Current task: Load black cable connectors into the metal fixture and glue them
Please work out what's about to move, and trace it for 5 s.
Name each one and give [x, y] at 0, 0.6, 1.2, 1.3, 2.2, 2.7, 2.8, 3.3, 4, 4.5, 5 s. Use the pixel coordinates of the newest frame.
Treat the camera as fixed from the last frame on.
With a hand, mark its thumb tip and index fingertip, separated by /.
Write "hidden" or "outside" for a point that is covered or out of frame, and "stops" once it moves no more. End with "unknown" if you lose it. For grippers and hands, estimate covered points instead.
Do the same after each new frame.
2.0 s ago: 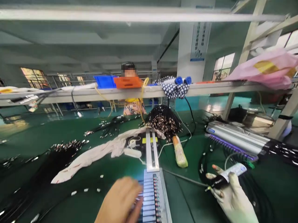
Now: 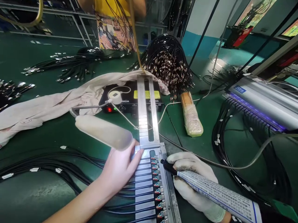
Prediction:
black glue syringe with white label: [216, 193] [210, 191] [213, 191] [212, 190] [211, 187] [211, 188] [212, 189] [213, 189] [219, 200] [215, 197] [217, 198]
right hand: [175, 177]/[176, 172] [170, 176]/[172, 170] [174, 177]/[174, 171] [175, 177]/[174, 170] [172, 175]/[173, 168] [173, 175]/[174, 168] [173, 175]/[173, 169] [175, 175]/[175, 170] [177, 186]/[176, 179] stops

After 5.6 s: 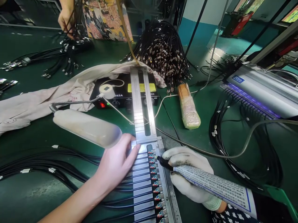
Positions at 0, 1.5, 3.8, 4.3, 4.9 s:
black glue syringe with white label: [211, 184] [216, 193] hidden hidden [215, 193]
right hand: [170, 174]/[171, 167] [175, 181]/[173, 175] unknown

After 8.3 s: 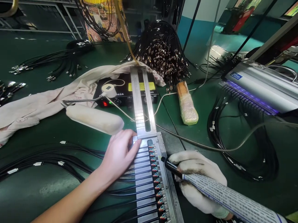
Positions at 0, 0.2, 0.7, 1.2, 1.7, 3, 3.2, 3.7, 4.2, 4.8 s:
black glue syringe with white label: [223, 195] [217, 197] [214, 190] [215, 192] [215, 191] [215, 188] [216, 189] [215, 190] [220, 204] [219, 201]
right hand: [180, 185]/[179, 173] [176, 185]/[174, 177] [173, 180]/[172, 171] [177, 180]/[174, 174] [177, 179]/[173, 172] [176, 176]/[173, 170] [177, 180]/[174, 173] [176, 178]/[173, 172] [177, 190]/[175, 181] [177, 189]/[175, 179]

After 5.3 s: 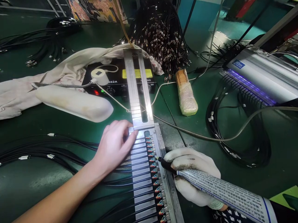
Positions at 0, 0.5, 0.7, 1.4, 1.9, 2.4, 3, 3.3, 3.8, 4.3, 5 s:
black glue syringe with white label: [219, 190] [216, 185] [216, 187] [217, 187] [217, 187] [217, 187] [222, 200] [223, 200] [224, 200] [223, 198] [220, 196]
right hand: [175, 177]/[173, 169] [174, 175]/[172, 167] [175, 176]/[173, 168] [177, 174]/[174, 169] [174, 177]/[173, 169] [173, 175]/[172, 166] [177, 185]/[175, 176] [177, 185]/[175, 176] [178, 189]/[177, 182] [177, 187]/[176, 178] [174, 185]/[173, 173]

